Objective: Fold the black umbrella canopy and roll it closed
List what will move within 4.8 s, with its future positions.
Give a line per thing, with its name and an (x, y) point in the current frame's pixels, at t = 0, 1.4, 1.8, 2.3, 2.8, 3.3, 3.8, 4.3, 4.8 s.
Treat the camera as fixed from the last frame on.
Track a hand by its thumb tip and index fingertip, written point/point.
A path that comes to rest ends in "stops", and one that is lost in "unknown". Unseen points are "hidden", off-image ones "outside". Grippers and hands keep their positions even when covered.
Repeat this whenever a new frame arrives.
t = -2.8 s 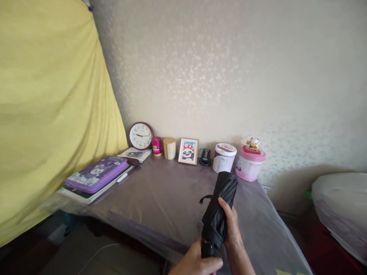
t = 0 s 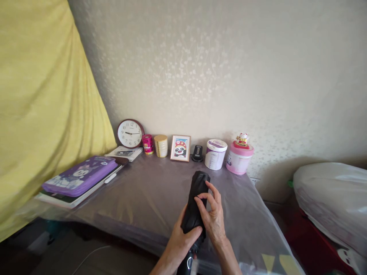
black folding umbrella: (195, 212) (188, 209) (188, 211) (198, 216) (196, 221) (190, 208) (187, 205) (186, 201) (183, 200)
left hand: (202, 226)/(193, 203) (188, 226)/(182, 201) (193, 224)/(187, 205) (200, 237)/(196, 208) (195, 221)/(196, 223) (191, 202)/(189, 204) (181, 199)/(180, 198) (171, 214)/(174, 195) (159, 216)/(170, 195)
right hand: (198, 199)/(198, 198) (189, 208)/(188, 211) (190, 204)/(194, 204) (205, 191)/(202, 190) unknown

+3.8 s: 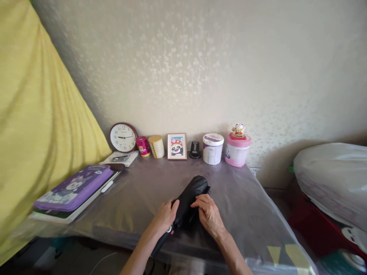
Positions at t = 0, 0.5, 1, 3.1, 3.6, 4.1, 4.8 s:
black folding umbrella: (186, 205) (185, 202) (183, 201) (199, 187) (208, 189) (191, 187) (201, 195)
left hand: (180, 200)/(179, 199) (171, 217)/(172, 197) (160, 220)/(169, 197) (183, 210)/(177, 220) (190, 207)/(189, 221) (191, 206)/(184, 210) (196, 223)/(185, 208)

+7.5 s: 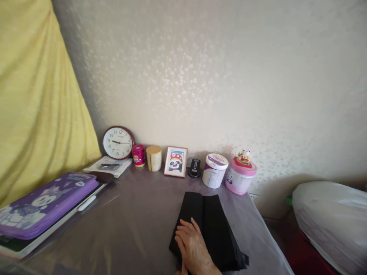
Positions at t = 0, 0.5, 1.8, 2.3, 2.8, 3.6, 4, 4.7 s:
right hand: (179, 237)/(172, 238) (173, 248)/(168, 253) (203, 263)/(199, 270) (236, 230)/(233, 235) outside/(211, 235) (193, 242)/(187, 220) (189, 234)/(182, 228) (191, 232)/(192, 241)

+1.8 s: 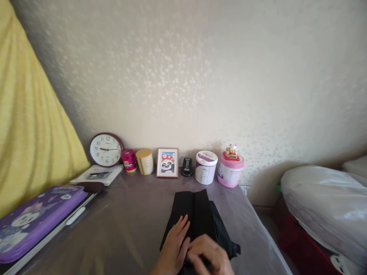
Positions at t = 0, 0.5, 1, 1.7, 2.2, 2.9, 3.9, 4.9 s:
left hand: (186, 237)/(191, 222) (184, 246)/(186, 227) (184, 247)/(187, 227) (185, 245)/(187, 229) (184, 255)/(182, 235) (178, 243)/(180, 241) (177, 243)/(178, 252) (190, 222)/(197, 215)
right hand: (191, 258)/(187, 264) (223, 221)/(221, 227) (203, 271)/(203, 229) (185, 238)/(178, 218) (179, 231)/(172, 227) (181, 229)/(183, 238) (182, 231)/(177, 229) (167, 261)/(162, 255)

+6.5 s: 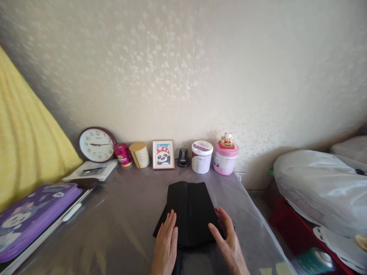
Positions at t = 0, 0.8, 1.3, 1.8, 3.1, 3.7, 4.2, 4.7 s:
left hand: (175, 230)/(175, 213) (174, 228)/(177, 214) (173, 228)/(176, 216) (158, 223)/(165, 209) (181, 214)/(186, 205) (179, 231)/(181, 214) stops
right hand: (213, 223)/(219, 209) (183, 220)/(185, 205) (178, 223)/(175, 208) (172, 233)/(167, 223) (171, 245)/(166, 242) (211, 218)/(209, 209) (214, 216)/(215, 207) (204, 220)/(206, 211)

